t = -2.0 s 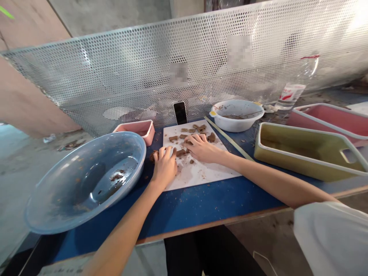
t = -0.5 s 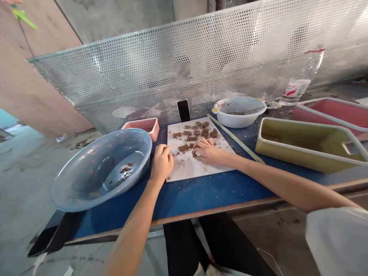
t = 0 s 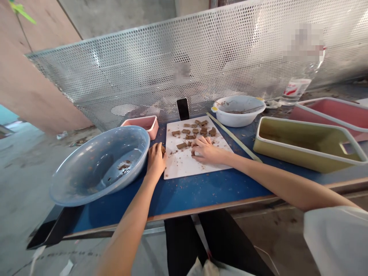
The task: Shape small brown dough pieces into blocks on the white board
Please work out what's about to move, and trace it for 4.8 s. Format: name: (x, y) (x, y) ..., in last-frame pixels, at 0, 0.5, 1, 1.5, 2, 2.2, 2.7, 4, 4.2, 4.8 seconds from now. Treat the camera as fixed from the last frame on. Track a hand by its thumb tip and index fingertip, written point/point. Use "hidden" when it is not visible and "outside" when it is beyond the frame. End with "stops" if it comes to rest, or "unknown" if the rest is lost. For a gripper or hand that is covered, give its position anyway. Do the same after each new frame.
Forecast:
large brown dough lump: (162, 150) (165, 148) (164, 149) (163, 151) (167, 156) (166, 155) (170, 154) (166, 158) (169, 157) (181, 159)
left hand: (164, 153)/(162, 143) (165, 149)/(162, 136) (162, 147)/(158, 136) (165, 149)/(163, 141) (166, 151)/(167, 142) (164, 149)/(166, 141) (168, 149)/(170, 140) (162, 149)/(165, 142) (161, 148)/(165, 142) (175, 148)/(176, 144)
right hand: (193, 157)/(195, 155) (191, 158)/(191, 157) (189, 157)/(195, 158) (187, 160)/(187, 155) (185, 161)/(187, 158) (186, 156)/(186, 154) (190, 152)/(184, 148) (186, 162)/(178, 157) (188, 162)/(180, 155) (177, 167)/(183, 160)

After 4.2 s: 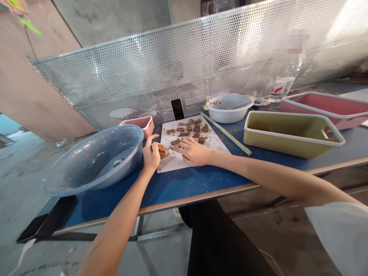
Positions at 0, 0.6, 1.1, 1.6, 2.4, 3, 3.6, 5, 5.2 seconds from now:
large brown dough lump: (163, 152) (173, 153) (172, 154) (170, 150) (169, 153) (168, 155) (167, 159) hidden hidden
left hand: (154, 143)/(159, 137) (168, 142)/(169, 139) (169, 143)/(168, 139) (163, 138)/(168, 139) (169, 143)/(170, 138) (168, 139)/(175, 141) (174, 148)/(177, 143) (162, 145)/(164, 144) (175, 148)/(172, 150)
right hand: (181, 156)/(173, 150) (170, 161)/(176, 155) (167, 160)/(173, 156) (169, 160)/(175, 153) (171, 162)/(172, 149) (171, 162)/(173, 152) (169, 162)/(172, 159) (178, 146)/(181, 147) (178, 147)/(180, 148)

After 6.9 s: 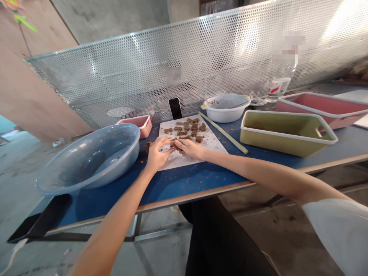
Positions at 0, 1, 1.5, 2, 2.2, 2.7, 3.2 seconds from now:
handful of brown dough pieces: (176, 145) (254, 106) hidden hidden hidden hidden hidden
right hand: (173, 140)/(174, 149) (244, 95)/(249, 114) (260, 124)/(257, 126) (256, 126)/(258, 125) (258, 125)/(256, 126) (258, 124)/(257, 129) (256, 110)/(273, 116)

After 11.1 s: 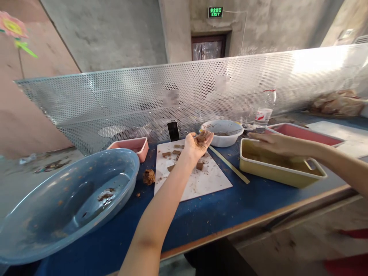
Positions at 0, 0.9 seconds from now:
left hand: (197, 134)/(204, 129) (192, 122)/(202, 114)
right hand: (251, 140)/(245, 135) (199, 155)/(189, 130)

